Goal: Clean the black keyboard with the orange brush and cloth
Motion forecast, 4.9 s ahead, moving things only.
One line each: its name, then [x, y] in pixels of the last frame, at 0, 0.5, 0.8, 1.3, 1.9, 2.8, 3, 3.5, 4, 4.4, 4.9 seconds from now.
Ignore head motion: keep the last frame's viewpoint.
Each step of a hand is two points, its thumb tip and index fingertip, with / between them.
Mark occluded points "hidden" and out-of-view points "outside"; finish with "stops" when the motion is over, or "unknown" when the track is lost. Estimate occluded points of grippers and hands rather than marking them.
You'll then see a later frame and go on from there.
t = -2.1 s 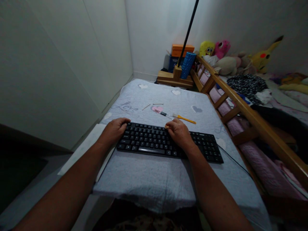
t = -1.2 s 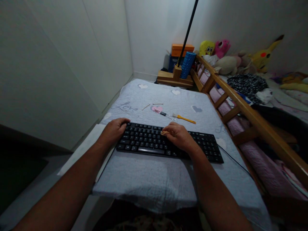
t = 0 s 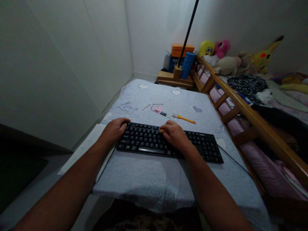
small orange cloth: [161, 131] [161, 136] [161, 140] [164, 129] [160, 127] [155, 125] [155, 127] [153, 139] [152, 131] [149, 141] [149, 149]
right hand: [162, 131]/[159, 132] [162, 137]/[158, 140] [162, 141]/[159, 143] [165, 130]/[162, 130] [161, 127]/[158, 128] [156, 126]/[153, 127] [155, 127]/[153, 128] [154, 139]/[150, 142] [153, 132]/[150, 133] [150, 141]/[147, 143] [149, 150]/[146, 154]

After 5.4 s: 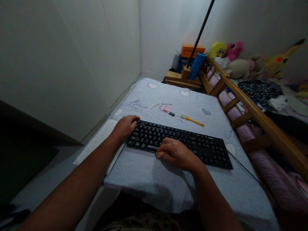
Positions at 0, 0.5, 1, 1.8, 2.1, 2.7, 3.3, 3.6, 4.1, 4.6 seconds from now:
small orange cloth: [159, 154] [167, 131] [163, 142] [165, 142] [170, 130] [166, 142] [165, 153] [166, 152] [172, 130] [169, 140]
right hand: [160, 152]/[157, 157] [168, 132]/[164, 131] [163, 142]/[159, 143] [166, 143]/[162, 144] [171, 132]/[167, 131] [167, 142]/[163, 143] [166, 152]/[162, 157] [166, 151]/[163, 154] [174, 131]/[170, 130] [171, 140]/[166, 141]

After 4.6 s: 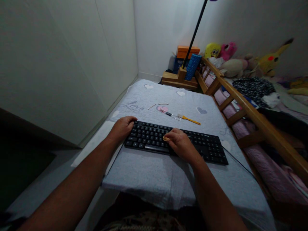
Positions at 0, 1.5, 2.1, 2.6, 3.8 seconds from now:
small orange cloth: [166, 139] [171, 136] [169, 147] [168, 148] [171, 139]
right hand: [167, 139]/[163, 140] [171, 137]/[167, 137] [170, 147]/[166, 150] [169, 147]/[165, 150] [172, 140]/[168, 141]

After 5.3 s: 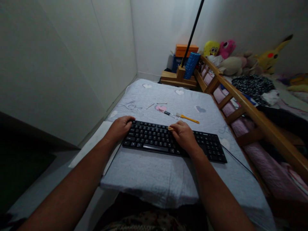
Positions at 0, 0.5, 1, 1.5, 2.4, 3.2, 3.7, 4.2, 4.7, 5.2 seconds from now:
small orange cloth: [170, 128] [172, 127] [170, 136] [170, 147] [174, 127] [172, 149] [176, 133] [177, 131] [174, 146] [176, 148]
right hand: [171, 129]/[168, 129] [173, 128]/[170, 128] [173, 137]/[168, 137] [171, 147]/[167, 151] [175, 127]/[172, 127] [173, 149]/[170, 153] [177, 135]/[173, 136] [177, 132]/[174, 133] [175, 146]/[172, 150] [176, 146]/[173, 150]

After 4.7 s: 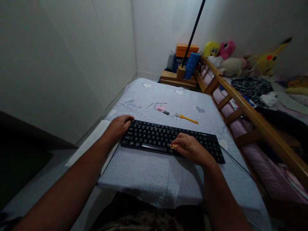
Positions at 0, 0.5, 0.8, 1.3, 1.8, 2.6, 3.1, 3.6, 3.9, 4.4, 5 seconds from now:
small orange cloth: [173, 146] [175, 148] [178, 128] [177, 141] [178, 154] [180, 138] [180, 153] [184, 130] [184, 131] [182, 145] [187, 145]
right hand: [174, 146]/[170, 150] [175, 146]/[172, 150] [180, 129]/[176, 128] [178, 142]/[174, 142] [178, 154]/[175, 157] [181, 139]/[177, 140] [181, 153]/[177, 154] [185, 131]/[181, 131] [184, 132]/[181, 132] [184, 145]/[179, 147] [188, 145]/[184, 146]

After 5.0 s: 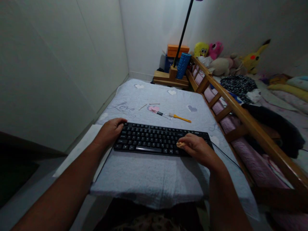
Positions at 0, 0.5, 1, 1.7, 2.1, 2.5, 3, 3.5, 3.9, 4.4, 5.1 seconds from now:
small orange cloth: [180, 144] [180, 132] [182, 145] [184, 144] [178, 153] [175, 153] [189, 154] [188, 153] [179, 137] [168, 129] [183, 130]
right hand: [182, 144]/[177, 145] [180, 132]/[177, 132] [183, 145]/[179, 146] [185, 146]/[181, 146] [179, 153]/[175, 154] [179, 154]/[173, 154] [192, 155]/[187, 154] [190, 154]/[185, 154] [180, 136]/[178, 140] [170, 128]/[166, 130] [185, 129]/[182, 131]

